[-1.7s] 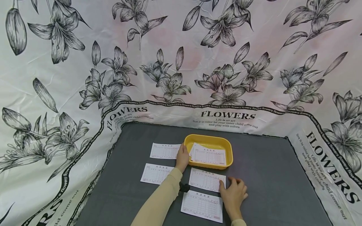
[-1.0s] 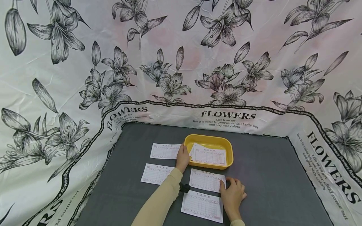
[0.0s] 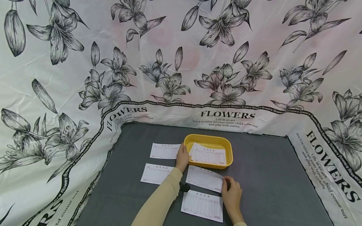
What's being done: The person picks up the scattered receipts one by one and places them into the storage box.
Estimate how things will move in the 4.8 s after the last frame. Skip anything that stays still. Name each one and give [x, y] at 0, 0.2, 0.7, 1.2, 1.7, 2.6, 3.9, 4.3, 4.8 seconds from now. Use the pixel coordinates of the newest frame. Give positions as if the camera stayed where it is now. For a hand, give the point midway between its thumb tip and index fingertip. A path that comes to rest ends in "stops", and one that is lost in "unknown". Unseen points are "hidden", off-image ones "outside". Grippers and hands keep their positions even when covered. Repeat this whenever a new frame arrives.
white paper receipt: [205, 179] [205, 180] [208, 178] [212, 167] [213, 157] [212, 150] [208, 153] stops
right hand: [227, 178] [227, 177] [231, 176] [234, 168] [235, 157] [233, 149] [227, 150] [226, 150] [229, 149]

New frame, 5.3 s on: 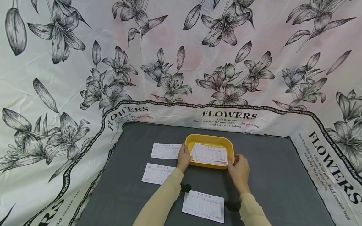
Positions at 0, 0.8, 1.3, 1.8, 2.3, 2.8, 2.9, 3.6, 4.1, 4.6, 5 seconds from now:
white paper receipt: [204, 206] [204, 206] [204, 206] [204, 206] [204, 206] [204, 206] [203, 206] [203, 207] [202, 206] [204, 203] [207, 197]
right hand: [234, 156] [237, 169] [235, 180] [230, 190] [228, 199] [226, 201] [225, 201] [225, 202] [224, 200] [226, 198] [230, 193]

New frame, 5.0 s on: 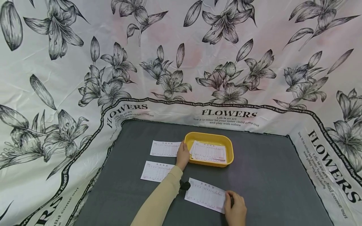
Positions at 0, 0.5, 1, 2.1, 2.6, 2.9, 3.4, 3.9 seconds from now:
white paper receipt: [206, 195] [210, 190] [210, 181] [214, 156] [212, 152] [213, 152] [209, 152] [209, 153]
right hand: [229, 192] [234, 188] [234, 180] [236, 155] [234, 148] [232, 146] [227, 146] [227, 146]

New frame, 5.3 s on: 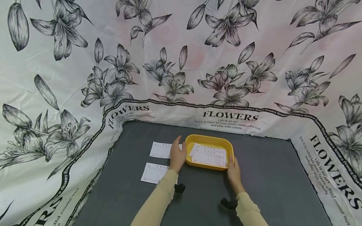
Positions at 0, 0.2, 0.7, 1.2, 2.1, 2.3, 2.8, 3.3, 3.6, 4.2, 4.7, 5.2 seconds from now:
white paper receipt: [165, 150] [165, 150] [165, 150] [165, 150] [167, 150] [167, 150] [168, 151] [163, 147] [160, 142] [165, 135] [181, 138] [190, 140]
left hand: [186, 138] [179, 137] [158, 139] [153, 148] [157, 149] [157, 149] [157, 149] [151, 145] [148, 141] [151, 137] [167, 138] [176, 140]

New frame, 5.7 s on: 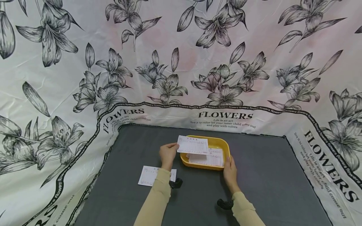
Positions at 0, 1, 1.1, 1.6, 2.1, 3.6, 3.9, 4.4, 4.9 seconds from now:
white paper receipt: [192, 145] [204, 155] stops
left hand: [181, 144] [191, 150] [191, 151] [192, 153] [188, 147] [153, 164] [150, 168] [149, 173] [148, 173]

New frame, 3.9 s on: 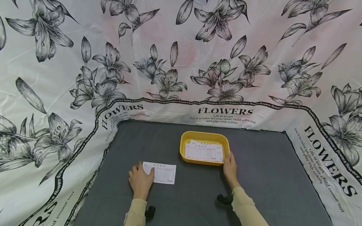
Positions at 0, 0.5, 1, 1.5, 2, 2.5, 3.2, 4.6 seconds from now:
white paper receipt: [158, 173] [158, 173] [158, 173] [158, 173] [159, 174] [159, 172] [158, 166] [176, 155]
left hand: [150, 164] [149, 169] [148, 169] [148, 169] [147, 167] [146, 167] [144, 162] [161, 152]

